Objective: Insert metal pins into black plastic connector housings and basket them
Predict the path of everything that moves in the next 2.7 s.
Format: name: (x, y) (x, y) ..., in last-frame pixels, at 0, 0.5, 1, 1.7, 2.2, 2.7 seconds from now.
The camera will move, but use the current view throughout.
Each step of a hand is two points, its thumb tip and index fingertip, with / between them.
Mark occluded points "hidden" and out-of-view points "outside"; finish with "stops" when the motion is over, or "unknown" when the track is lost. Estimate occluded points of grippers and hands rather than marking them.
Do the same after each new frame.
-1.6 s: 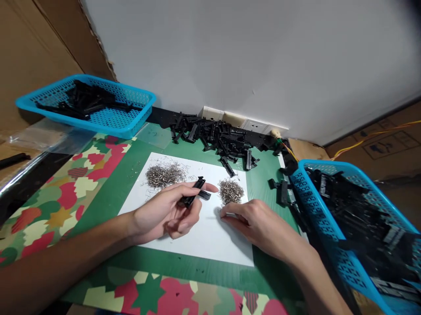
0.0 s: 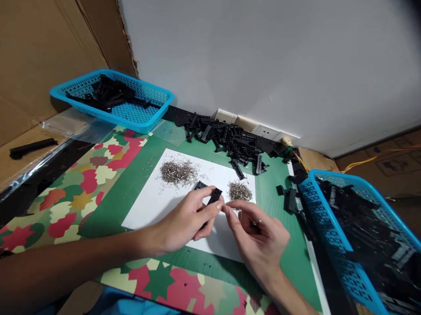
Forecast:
black plastic connector housing: (214, 198) (215, 213) (214, 221) (215, 217) (213, 212) (216, 216)
left hand: (228, 201)/(223, 210) (222, 200)/(223, 218) (226, 205)/(224, 220) (225, 203)/(226, 226) (222, 198)/(223, 218) (225, 204)/(226, 222)
right hand: (228, 211)/(229, 208) (236, 207)/(234, 206) (233, 206)/(231, 207) (233, 208)/(231, 206) (260, 206)/(243, 189) (244, 204)/(236, 201)

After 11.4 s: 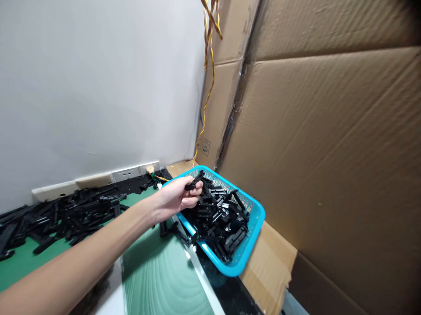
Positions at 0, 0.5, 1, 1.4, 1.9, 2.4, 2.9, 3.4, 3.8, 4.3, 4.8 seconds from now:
black plastic connector housing: (194, 182) (173, 174) (55, 229) outside outside outside outside outside outside outside outside
left hand: (198, 179)/(196, 187) (178, 165)/(185, 178) (42, 240)/(69, 215) outside outside outside outside outside outside outside unknown

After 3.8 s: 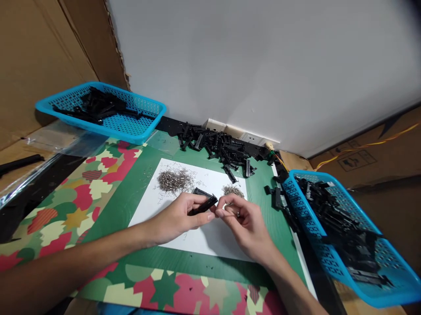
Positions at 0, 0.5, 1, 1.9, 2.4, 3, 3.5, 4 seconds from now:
black plastic connector housing: (205, 206) (198, 197) (211, 202) (212, 210) (210, 212) (212, 206) (210, 211) (208, 211)
left hand: (218, 213)/(215, 217) (212, 204)/(211, 209) (216, 214)/(218, 191) (218, 223)/(220, 202) (219, 226)/(219, 205) (213, 209)/(219, 218) (216, 216)/(216, 225) (213, 211)/(207, 230)
right hand: (219, 209)/(219, 214) (220, 212)/(211, 206) (229, 201)/(227, 198) (225, 202)/(224, 203) (222, 204)/(224, 210) (228, 199)/(226, 195) (220, 207)/(221, 215) (217, 212)/(224, 225)

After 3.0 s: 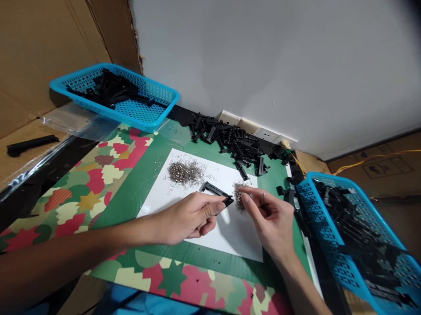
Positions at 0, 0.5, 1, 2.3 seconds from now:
left hand: (228, 206)/(231, 215) (231, 213)/(228, 222) (227, 208)/(218, 226) (226, 210)/(224, 213)
right hand: (242, 196)/(239, 192) (232, 203)/(232, 211) (228, 208)/(235, 222) (248, 197)/(239, 195)

